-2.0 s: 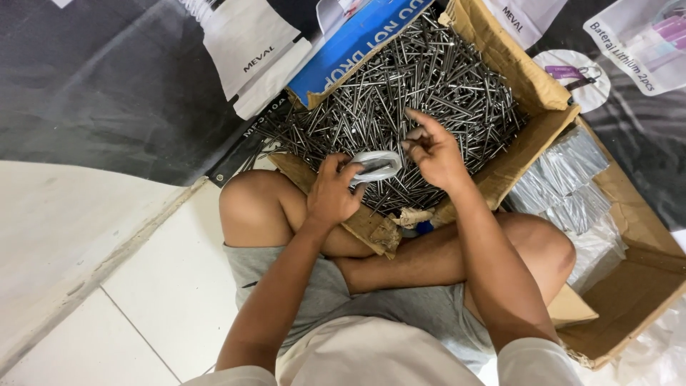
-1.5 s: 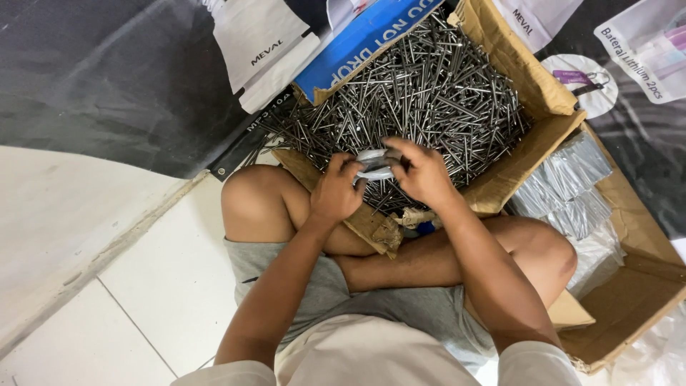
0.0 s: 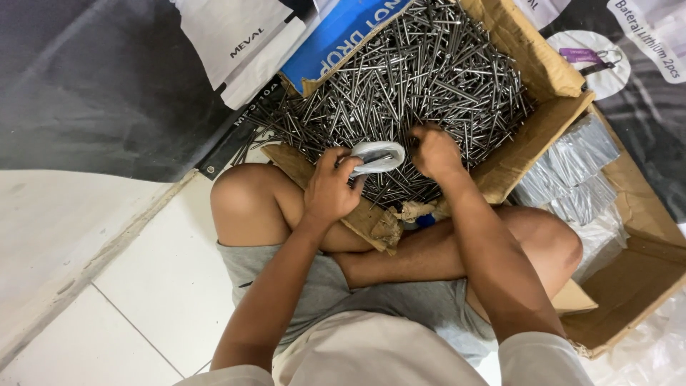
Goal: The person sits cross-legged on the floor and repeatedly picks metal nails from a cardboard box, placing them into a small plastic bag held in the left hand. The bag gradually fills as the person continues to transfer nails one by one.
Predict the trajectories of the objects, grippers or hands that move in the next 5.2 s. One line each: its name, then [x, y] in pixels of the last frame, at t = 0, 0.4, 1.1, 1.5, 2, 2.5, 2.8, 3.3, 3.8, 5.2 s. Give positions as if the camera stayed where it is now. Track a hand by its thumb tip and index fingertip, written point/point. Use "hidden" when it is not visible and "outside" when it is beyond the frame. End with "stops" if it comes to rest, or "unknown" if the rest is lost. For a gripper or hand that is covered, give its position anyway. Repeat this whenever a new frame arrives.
long steel nail: hidden hidden [416, 129] [392, 126] [380, 151] hidden hidden hidden hidden hidden
left hand: [362, 179]/[358, 164] [363, 178]/[358, 165] [360, 179]/[355, 164] [360, 179]/[356, 164] [357, 179]/[354, 166] [356, 176]/[356, 172] [356, 177]/[357, 173] [362, 183]/[359, 165] [373, 178]/[360, 145] [365, 179]/[360, 155]
right hand: [418, 162]/[409, 142] [415, 159]/[408, 157] [424, 144]/[427, 132] [395, 156]/[396, 118] [383, 156]/[377, 138] [380, 168]/[376, 169] [378, 170]/[377, 168] [409, 145]/[404, 133] [405, 146]/[399, 126] [415, 146]/[408, 136]

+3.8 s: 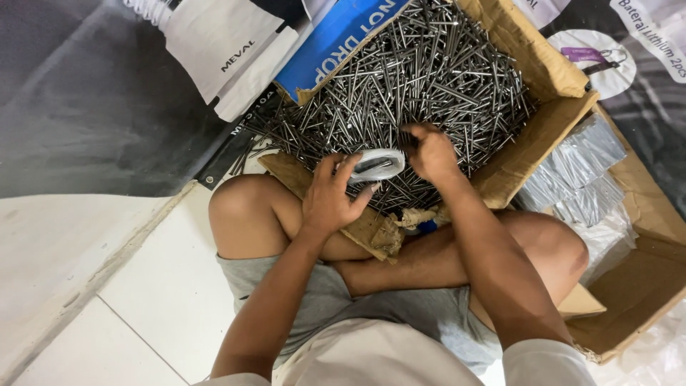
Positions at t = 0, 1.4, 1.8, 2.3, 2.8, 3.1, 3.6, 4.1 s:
long steel nail: hidden hidden [421, 131] [385, 161] hidden hidden hidden hidden
left hand: [373, 188]/[359, 155] [365, 188]/[359, 164] [363, 187]/[359, 167] [358, 185]/[358, 171] [356, 184]/[357, 179] [357, 184]/[356, 179] [362, 187]/[358, 173] [369, 184]/[360, 151]
right hand: [405, 152]/[400, 132] [416, 152]/[409, 142] [415, 131]/[420, 124] [392, 162]/[386, 154] [373, 177]/[368, 179] [373, 175]/[369, 167] [397, 158]/[392, 153] [409, 149]/[406, 137]

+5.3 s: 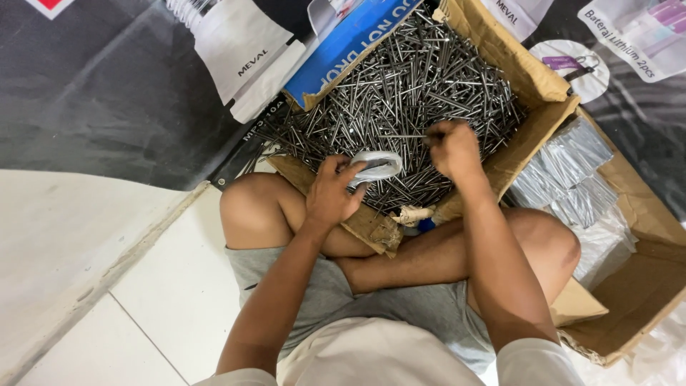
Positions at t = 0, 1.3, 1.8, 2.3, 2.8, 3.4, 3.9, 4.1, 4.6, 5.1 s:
left hand: [365, 187]/[364, 164] [360, 184]/[359, 178] [358, 182]/[360, 175] [364, 187]/[365, 181] [365, 186]/[363, 169] [360, 178]/[356, 173] [355, 164]/[362, 163] [354, 167]/[361, 166] [358, 166]/[356, 160] [355, 172]/[354, 164]
right hand: [428, 144]/[422, 138] [390, 174]/[392, 166] [391, 173]/[395, 163] [392, 160]/[394, 157] [390, 172]/[389, 160] [382, 184]/[380, 167] [397, 179]/[390, 164] [394, 177]/[388, 165] [386, 177]/[388, 164] [397, 180]/[393, 170]

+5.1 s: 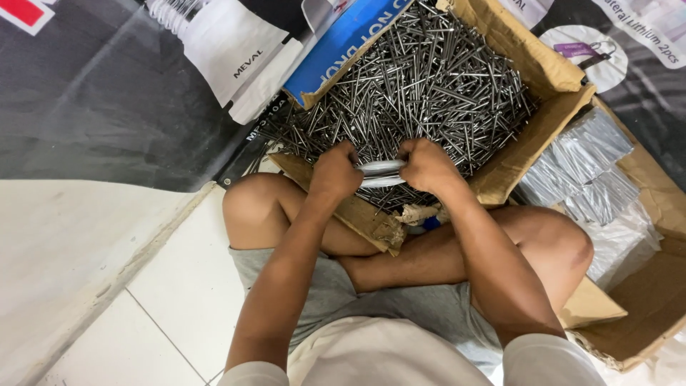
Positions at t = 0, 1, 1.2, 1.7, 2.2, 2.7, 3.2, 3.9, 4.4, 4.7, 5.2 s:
long steel nail: hidden hidden hidden hidden hidden hidden hidden [421, 146] [391, 164] hidden hidden
left hand: [358, 173]/[357, 164] [371, 188]/[372, 171] [372, 189]/[372, 168] [373, 188]/[373, 173] [369, 191]/[373, 186] [373, 189]/[369, 175] [372, 189]/[369, 175] [368, 188]/[366, 176] [368, 187]/[366, 179] stops
right hand: [401, 181]/[398, 170] [391, 166]/[396, 159] [390, 166]/[395, 154] [438, 183]/[431, 150] [419, 169]/[408, 148] [416, 166]/[411, 148] [423, 171]/[422, 161] [445, 133]/[450, 121] [396, 177]/[392, 162] [390, 175]/[387, 169] [398, 177]/[392, 170]

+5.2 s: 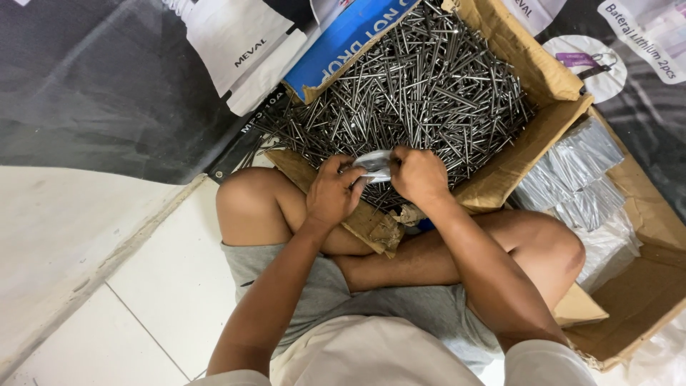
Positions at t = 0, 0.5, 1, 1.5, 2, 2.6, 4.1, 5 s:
long steel nail: hidden hidden hidden hidden [415, 143] [386, 162] hidden hidden
right hand: [395, 170]/[389, 163] [396, 159]/[394, 148] [417, 152]/[413, 139] [417, 166]/[420, 162] [429, 148]/[425, 141] [400, 167]/[398, 158] [407, 168]/[404, 155] [411, 157]/[417, 140]

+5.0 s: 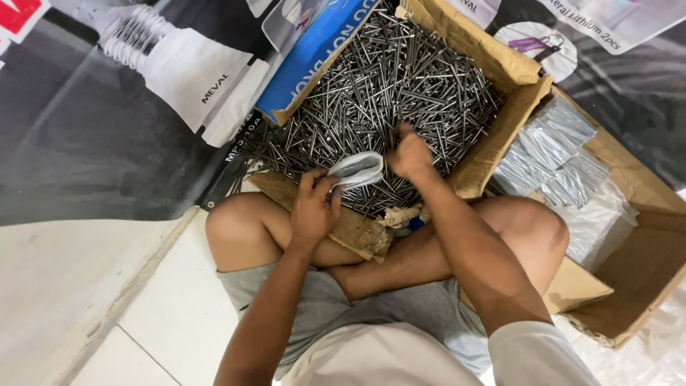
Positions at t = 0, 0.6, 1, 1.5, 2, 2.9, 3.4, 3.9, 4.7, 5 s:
long steel nail: hidden [376, 145] [365, 161] hidden hidden hidden hidden hidden hidden hidden
long steel nail: hidden hidden hidden hidden hidden hidden [400, 132] [363, 163] [352, 163] [358, 164]
right hand: [389, 162]/[394, 145] [377, 145]/[380, 132] [372, 162]/[369, 152] [360, 177]/[357, 168] [387, 157]/[380, 143] [376, 162]/[387, 153] [386, 137]/[392, 134] [366, 157]/[363, 140] [358, 167]/[353, 158] [360, 163]/[359, 156]

